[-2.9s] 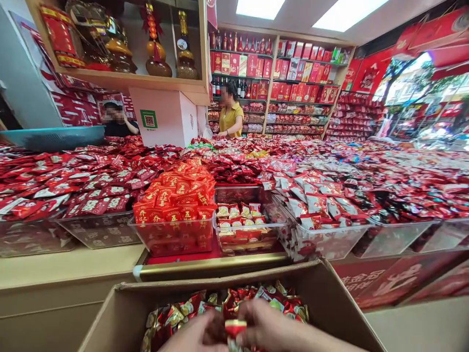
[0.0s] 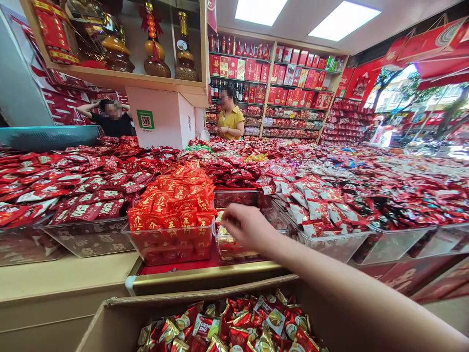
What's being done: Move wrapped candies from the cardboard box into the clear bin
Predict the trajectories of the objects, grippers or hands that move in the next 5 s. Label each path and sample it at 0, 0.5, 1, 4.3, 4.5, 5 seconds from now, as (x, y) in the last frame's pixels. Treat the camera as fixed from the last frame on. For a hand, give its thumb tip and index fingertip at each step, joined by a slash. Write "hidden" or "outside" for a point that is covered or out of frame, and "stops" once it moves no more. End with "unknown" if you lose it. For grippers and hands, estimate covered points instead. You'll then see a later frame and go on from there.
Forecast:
red and gold wrapped candy: hidden hidden hidden outside (234, 322) (231, 328)

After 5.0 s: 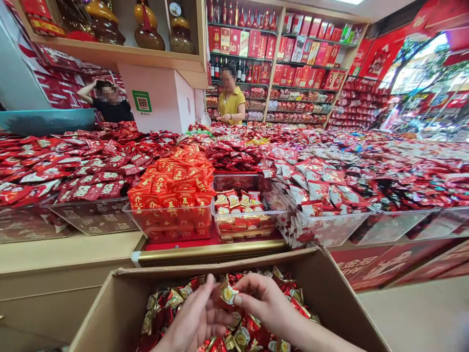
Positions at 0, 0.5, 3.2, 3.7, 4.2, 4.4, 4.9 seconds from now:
left hand: (219, 277)/(229, 291) (235, 298)/(226, 275) unknown
right hand: (234, 300)/(232, 295) (236, 291)/(236, 287) (231, 190)/(233, 188) (230, 333)/(226, 319) (234, 285)/(241, 291) (233, 287)/(241, 294) (227, 308)/(237, 300)

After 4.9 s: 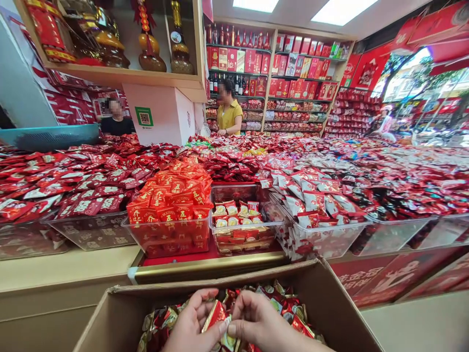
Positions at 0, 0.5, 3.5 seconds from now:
red and gold wrapped candy: (221, 325) (219, 309) hidden
left hand: (228, 321)/(218, 296) (222, 309)/(221, 295) (216, 341)/(220, 324)
right hand: (226, 332)/(237, 322) (228, 314)/(237, 310) outside

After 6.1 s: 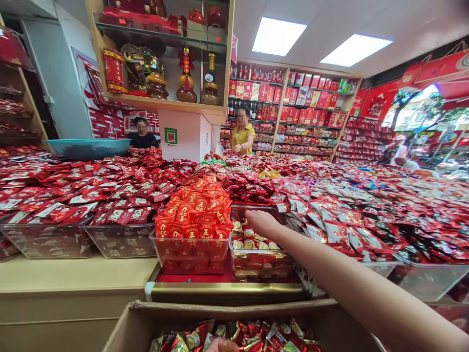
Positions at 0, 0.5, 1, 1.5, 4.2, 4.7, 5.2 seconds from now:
red and gold wrapped candy: hidden hidden (230, 349) (235, 341) outside stops
right hand: (250, 220)/(247, 220) (253, 234)/(250, 235) (250, 268)/(251, 272) (240, 351)/outside outside/(249, 349) outside outside

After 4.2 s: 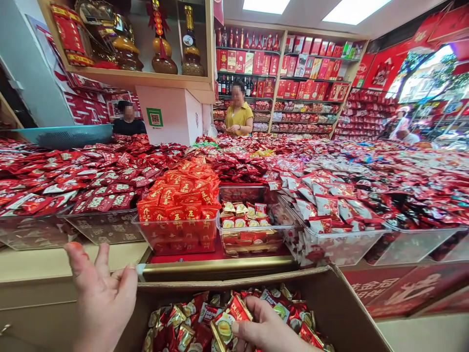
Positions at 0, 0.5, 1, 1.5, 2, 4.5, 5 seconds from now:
red and gold wrapped candy: hidden hidden hidden hidden hidden outside (230, 335)
right hand: (231, 327)/(236, 317) (231, 331)/(237, 320) (231, 334)/(237, 323) (234, 326)/(238, 320) (232, 331)/(245, 311) unknown

